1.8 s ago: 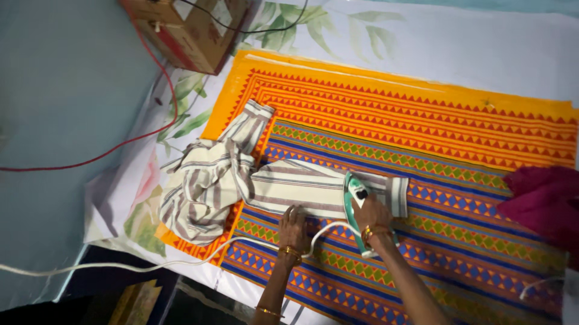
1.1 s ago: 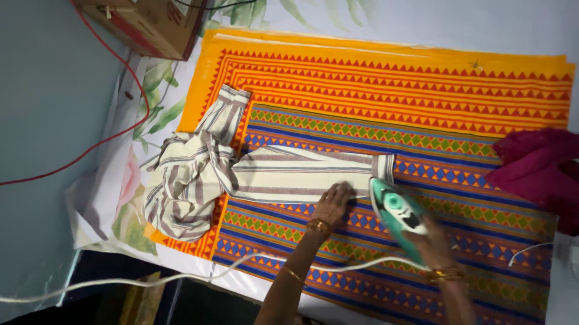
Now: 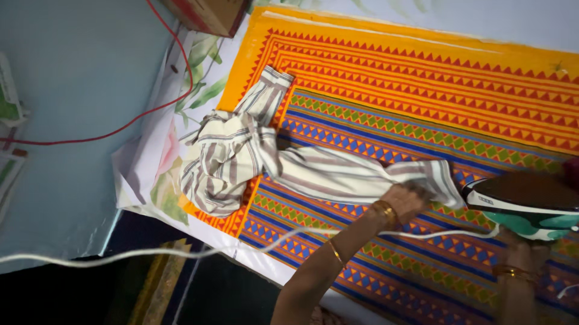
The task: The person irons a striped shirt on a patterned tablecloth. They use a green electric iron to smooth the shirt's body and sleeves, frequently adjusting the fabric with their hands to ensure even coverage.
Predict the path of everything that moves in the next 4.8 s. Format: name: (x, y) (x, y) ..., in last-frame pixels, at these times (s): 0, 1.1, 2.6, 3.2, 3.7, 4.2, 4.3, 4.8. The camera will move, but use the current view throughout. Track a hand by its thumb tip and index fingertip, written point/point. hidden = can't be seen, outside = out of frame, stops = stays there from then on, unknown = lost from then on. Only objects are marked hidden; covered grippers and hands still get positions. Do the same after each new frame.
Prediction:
green and white electric iron: (525, 206) (494, 198) (494, 198) (494, 198) (494, 198) (467, 204) (453, 194) (345, 154)
cream striped shirt: (264, 161) (261, 148) (307, 122) (310, 132) (303, 128) (302, 133) (303, 135) (304, 138)
left hand: (421, 203)/(429, 193) (289, 130)/(295, 122) (279, 166)/(277, 159) (285, 191)/(289, 181) (295, 185)/(299, 190) (294, 187)/(288, 183) (294, 190)/(289, 188) (293, 188)/(292, 190)
right hand: (532, 228)/(536, 213) (523, 223)/(531, 212) outside outside/(564, 168) (519, 268)/(525, 257) (492, 237)/(507, 228) (489, 225)/(504, 217) (369, 169)/(383, 163)

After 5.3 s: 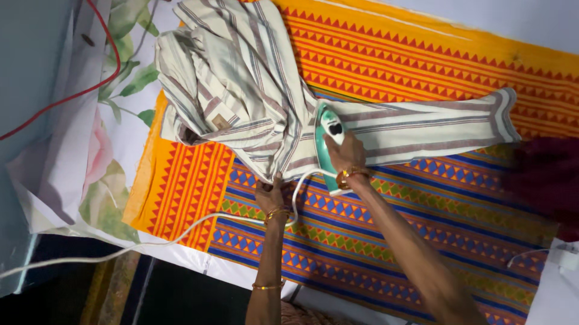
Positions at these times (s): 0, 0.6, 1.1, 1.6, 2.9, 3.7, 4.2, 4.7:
green and white electric iron: (332, 144) (339, 155) (338, 136) (337, 149) (349, 135) (372, 117) (386, 145) (357, 149)
cream striped shirt: (280, 110) (280, 112) (281, 111) (282, 114) (293, 106) (290, 104) (292, 104) (292, 112)
left hand: (278, 174)/(274, 177) (276, 174)/(272, 177) (276, 173)/(273, 179) (274, 176)/(271, 181) (296, 160)/(290, 139) (295, 161)/(288, 139) (276, 171)/(272, 153) (271, 174)/(268, 166)
right hand: (324, 136)/(340, 143) (334, 146)/(350, 154) (336, 141)/(349, 126) (333, 171)/(329, 150) (324, 137)/(340, 144) (354, 112)/(368, 116) (372, 153)/(388, 149) (331, 177)/(334, 156)

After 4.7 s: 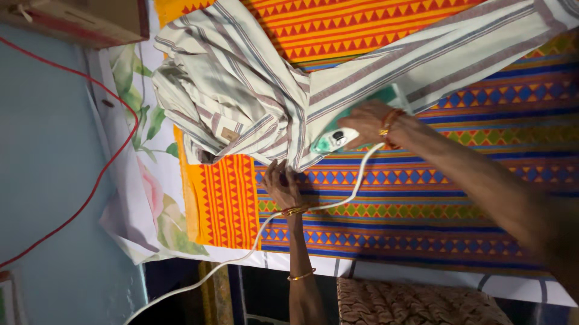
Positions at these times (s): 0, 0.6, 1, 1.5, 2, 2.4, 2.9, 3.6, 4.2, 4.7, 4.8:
green and white electric iron: (357, 125) (377, 146) (451, 165) outside outside outside stops
cream striped shirt: (285, 101) (289, 103) (297, 99) (297, 99) (297, 99) (297, 99) (311, 102) (231, 149) (307, 107) (315, 101) (314, 101)
left hand: (289, 169)/(283, 162) (307, 174)/(303, 161) (315, 172)/(312, 156) (310, 174)/(310, 154) (310, 167)/(312, 152) (321, 170)/(312, 148) (314, 161)/(323, 149) (181, 237)/(184, 221) (319, 65)/(328, 46) (337, 132)/(343, 120) (343, 153)/(344, 133)
right hand: (349, 152)/(346, 128) (352, 175)/(352, 150) (428, 168)/(431, 142) (515, 149)/(522, 132) (528, 138)/(540, 124) (545, 180)/(547, 181) (417, 170)/(419, 157) (407, 151)/(405, 144) (452, 231)/(452, 228) (497, 225)/(504, 215) (527, 205)/(544, 198)

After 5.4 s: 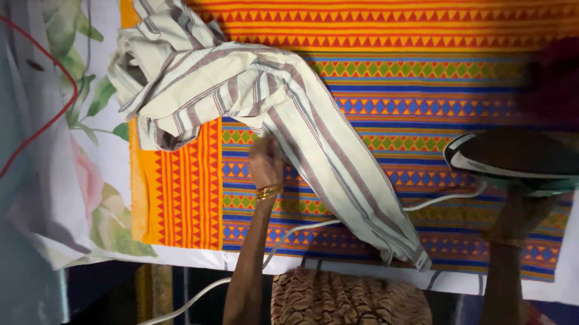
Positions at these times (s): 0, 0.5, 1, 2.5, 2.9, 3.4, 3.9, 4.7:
green and white electric iron: (514, 162) (471, 133) (317, 157) (321, 116) (316, 98) (316, 99) (320, 104) (310, 99)
cream striped shirt: (267, 90) (266, 92) (258, 92) (254, 85) (255, 77) (256, 74) (246, 85) (242, 92)
left hand: (274, 144)/(273, 140) (271, 130)/(260, 135) (262, 137)/(257, 142) (279, 61)/(277, 39) (283, 46)/(289, 31) (308, 56)/(310, 54) (295, 55)/(307, 42) (273, 49)/(279, 35)
right hand: (519, 178)/(560, 171) (478, 141)/(488, 137) (313, 150)/(319, 145) (316, 128)/(336, 126) (311, 114)/(329, 110) (309, 126)/(329, 127) (307, 116)/(327, 115) (292, 103)/(313, 104)

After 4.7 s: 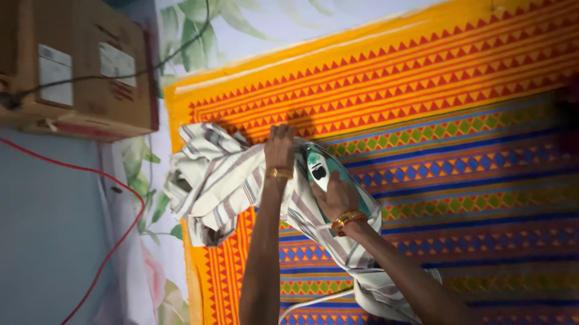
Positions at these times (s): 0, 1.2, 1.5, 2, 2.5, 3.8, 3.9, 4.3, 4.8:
green and white electric iron: (327, 182) (303, 204) (304, 221) (284, 189) (316, 204) (407, 139) (410, 140) (418, 159) (418, 159)
cream striped shirt: (267, 179) (258, 188) (247, 180) (233, 174) (232, 177) (230, 167) (234, 162) (243, 159) (238, 171)
left hand: (289, 139)/(293, 128) (319, 233)/(293, 214) (310, 243)/(290, 224) (307, 238)/(287, 223) (305, 238)/(283, 222) (347, 241)/(339, 233) (345, 238)/(341, 231) (351, 244)/(338, 239) (348, 288)/(332, 273)
right hand: (313, 184)/(332, 180) (306, 175)/(323, 171) (308, 188)/(325, 177) (281, 158)/(291, 137) (311, 177)/(315, 151) (411, 142)/(413, 122) (418, 141)/(417, 126) (451, 169)/(455, 164) (393, 235)/(385, 228)

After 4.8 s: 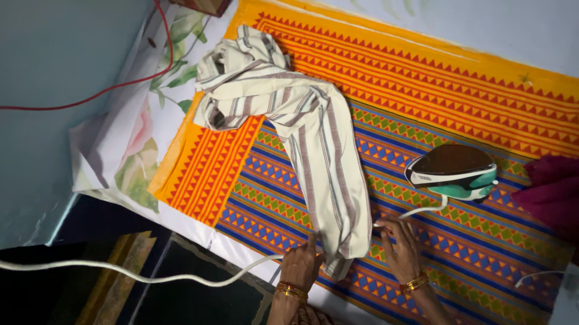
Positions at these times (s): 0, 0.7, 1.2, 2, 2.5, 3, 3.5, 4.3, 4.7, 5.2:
green and white electric iron: (451, 172) (451, 172) (451, 172) (451, 172) (451, 172) (451, 172) (451, 172) (447, 176) (441, 170) (355, 188)
cream striped shirt: (297, 107) (298, 109) (297, 115) (300, 125) (305, 126) (311, 128) (316, 131) (311, 136) (308, 135) (307, 131)
left hand: (322, 254)/(316, 234) (323, 248)/(317, 241) (317, 251)/(322, 237) (327, 314)/(331, 305) (345, 301)/(343, 298) (341, 287)/(337, 287) (327, 220)/(318, 219) (361, 232)/(365, 208) (378, 258)/(384, 228) (308, 191)/(296, 189)
right hand: (385, 233)/(383, 223) (351, 271)/(365, 248) (337, 265)/(350, 242) (326, 265)/(338, 271) (370, 281)/(376, 285) (360, 255)/(366, 255) (375, 237)/(376, 243) (448, 210)/(478, 201) (448, 194)/(461, 186) (361, 208)/(376, 202)

